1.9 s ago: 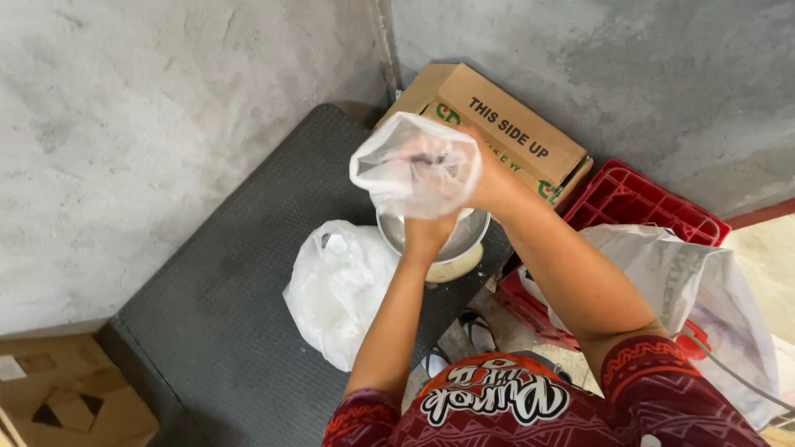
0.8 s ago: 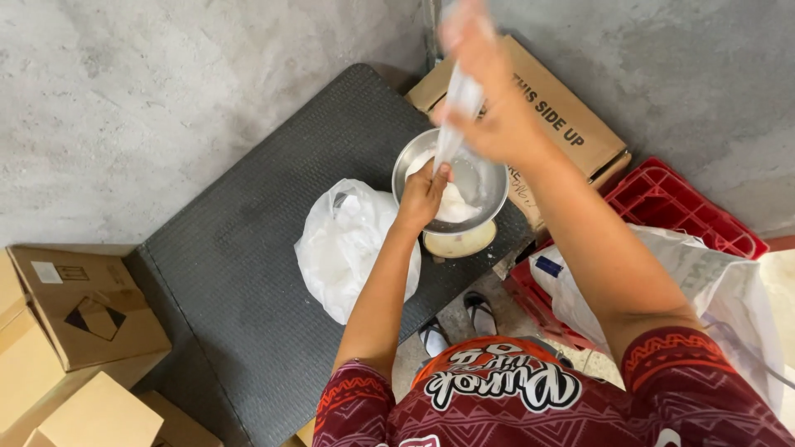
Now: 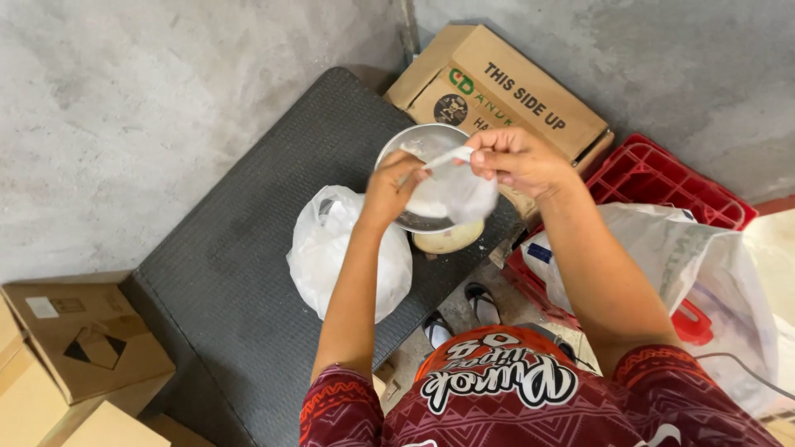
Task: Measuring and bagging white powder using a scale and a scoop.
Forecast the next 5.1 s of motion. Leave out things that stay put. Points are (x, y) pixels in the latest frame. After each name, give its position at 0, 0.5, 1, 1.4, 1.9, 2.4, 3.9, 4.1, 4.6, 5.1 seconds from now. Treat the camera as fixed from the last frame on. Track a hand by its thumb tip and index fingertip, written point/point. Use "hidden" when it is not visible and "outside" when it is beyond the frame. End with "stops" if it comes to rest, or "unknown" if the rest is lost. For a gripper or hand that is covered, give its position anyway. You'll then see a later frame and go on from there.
small clear plastic bag: (445, 184) (461, 189) (454, 152) (443, 136) (448, 139) (430, 151) (443, 182) (440, 188) (365, 244) (256, 428)
left hand: (427, 172)/(427, 167) (434, 162)/(446, 153) (421, 151)/(433, 140) (417, 160)/(422, 148) (418, 157)/(421, 150) (430, 170)/(427, 167) (440, 203)/(428, 179) (430, 197)/(427, 186) (350, 262)/(345, 256) outside
right hand: (471, 164)/(458, 164) (429, 177)/(420, 175) (463, 112)/(457, 116) (446, 163)/(437, 152) (428, 165)/(430, 157) (438, 163)/(439, 157) (451, 196)/(445, 149) (454, 191)/(445, 170) (383, 219)/(376, 213) (273, 366)/(262, 368)

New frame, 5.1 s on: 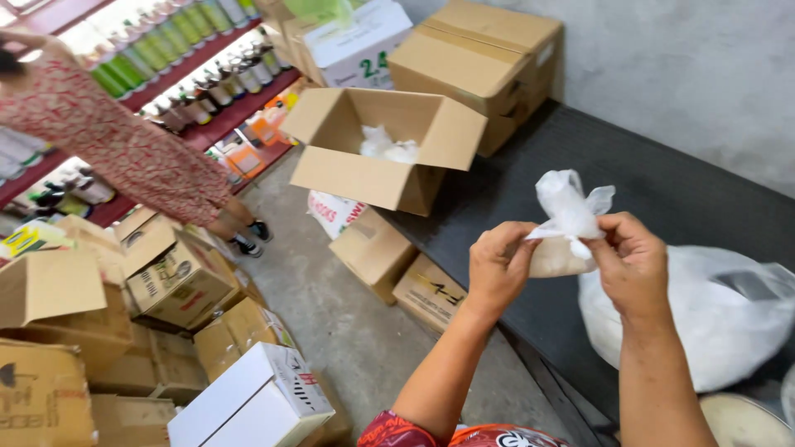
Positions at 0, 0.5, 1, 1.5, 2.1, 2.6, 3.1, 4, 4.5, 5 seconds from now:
small clear plastic bag: (565, 232) (455, 211) (415, 196) (403, 163) (372, 188) (382, 201) (437, 161) stops
left hand: (536, 235)/(537, 230) (421, 215)/(421, 210) (387, 206)/(388, 202) (376, 159)/(376, 154) (358, 188)/(360, 185) (362, 198)/(363, 202) (368, 176)/(372, 156) outside/(701, 441) (736, 438)/(762, 431) (696, 321)/(690, 299)
right hand: (583, 235)/(585, 226) (472, 206)/(469, 199) (430, 196)/(428, 186) (420, 163)/(421, 156) (384, 190)/(385, 184) (393, 219)/(389, 214) (385, 190)/(386, 177) outside (720, 441)/(767, 440) (699, 376)/(737, 367)

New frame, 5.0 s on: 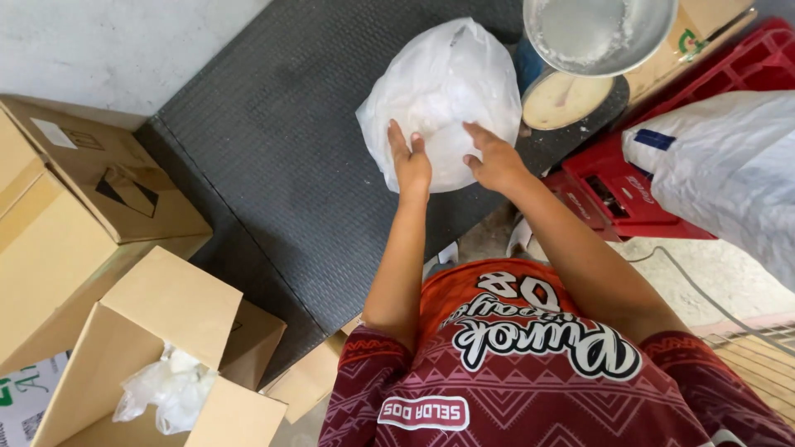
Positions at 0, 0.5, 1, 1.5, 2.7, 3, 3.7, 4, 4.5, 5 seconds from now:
small clear plastic bag: hidden hidden hidden (370, 107) (464, 163) (502, 174) (605, 205) (654, 224) (681, 175) (634, 56)
left hand: (417, 134)/(395, 120) (446, 107)/(451, 94) (426, 109)/(418, 112) (368, 125)/(371, 120) (430, 157)/(431, 148) (453, 174)/(462, 162) (558, 176)/(570, 163) (595, 209)/(613, 193) (619, 167)/(622, 133) (568, 100)/(584, 51)
right hand: (467, 157)/(466, 120) (470, 151)/(500, 81) (483, 158)/(492, 98) (441, 140)/(432, 97) (482, 167)/(483, 138) (538, 148)/(537, 144) (655, 232)/(655, 224) (737, 239)/(735, 225) (743, 223)/(771, 205) (686, 91)/(723, 9)

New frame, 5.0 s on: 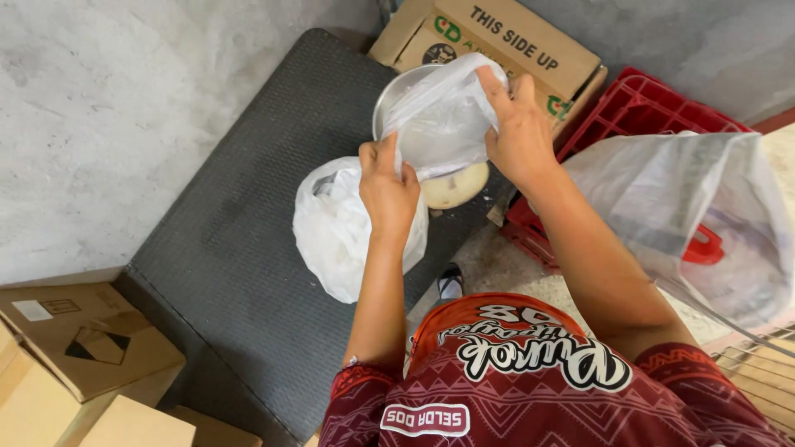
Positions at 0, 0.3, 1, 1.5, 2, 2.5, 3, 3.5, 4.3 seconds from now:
small clear plastic bag: (443, 119) (425, 114) (431, 96) (443, 102) stops
red plastic scoop: (702, 245) (702, 245) (702, 245) (702, 245) (702, 245) (658, 218) (654, 215) (628, 204) (694, 225)
left hand: (404, 167)/(394, 132) (406, 158)/(389, 131) (412, 162)/(389, 112) (400, 135)/(381, 105) (648, 203)/(671, 181) (676, 239)/(673, 224) (647, 212)/(687, 191) (657, 209)/(699, 186) (628, 195)/(654, 174)
right hand: (499, 131)/(483, 71) (470, 124)/(449, 76) (407, 150)/(397, 113) (477, 150)/(471, 122) (787, 228)/(794, 216) (666, 235)/(680, 195) (665, 232)/(660, 224) (628, 230)/(636, 214) (693, 260)/(710, 246)

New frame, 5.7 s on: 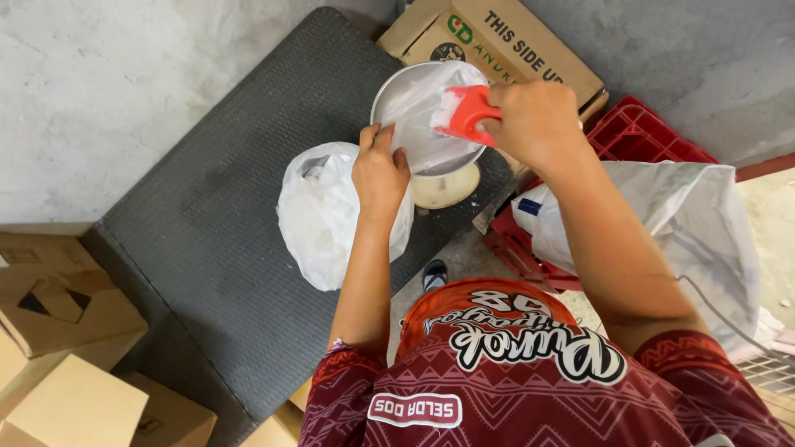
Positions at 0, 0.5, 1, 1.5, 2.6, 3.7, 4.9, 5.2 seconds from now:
small clear plastic bag: (429, 120) (433, 120) (427, 96) stops
red plastic scoop: (467, 114) (454, 115) (512, 119) (734, 246) (693, 281) (666, 250) (794, 331) (684, 262)
left hand: (400, 152)/(392, 124) (397, 138)/(397, 102) (414, 146)/(408, 115) (594, 223)/(600, 201) (708, 287)/(707, 246) (688, 314)/(725, 263) (637, 276)/(666, 239) (500, 229)/(497, 192)
right hand: (478, 126)/(495, 107) (468, 125)/(481, 111) (540, 146)/(565, 137) (771, 288)/(783, 299) (697, 303)/(710, 306) (668, 272)/(680, 267) outside (737, 294)/(755, 292)

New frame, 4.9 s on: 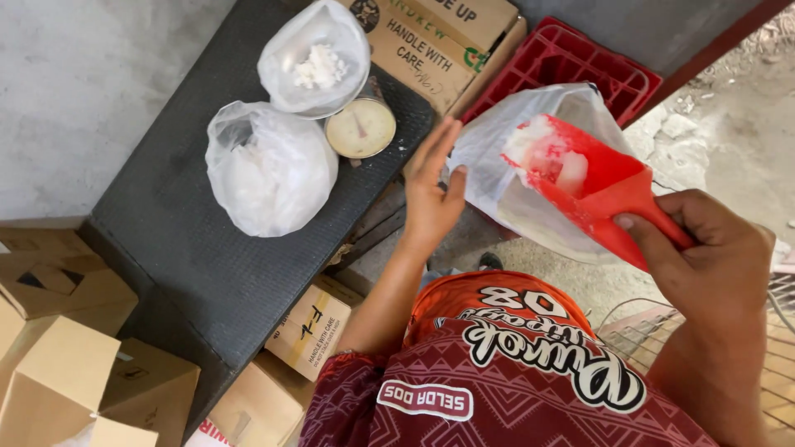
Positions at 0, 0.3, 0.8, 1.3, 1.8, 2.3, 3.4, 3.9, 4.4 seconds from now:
red plastic scoop: (586, 184) (472, 139) (313, 40) (285, 48) (309, 31) (351, 35) (573, 182) (554, 175) (557, 165)
left hand: (462, 168)/(458, 123) (344, 152)/(316, 114) (300, 105)/(273, 71) (295, 96)/(270, 67) (292, 94)/(265, 66) (300, 112)/(259, 80) (525, 173)/(536, 148) (510, 176)/(526, 142) (516, 178)/(533, 140)
right hand: (630, 215)/(644, 213) (512, 156)/(530, 151) (329, 44)/(333, 23) (297, 32)/(301, 33) (323, 11)/(322, 7) (380, 50)/(395, 39) (594, 201)/(610, 195) (562, 195)/(575, 187) (564, 181)/(575, 173)

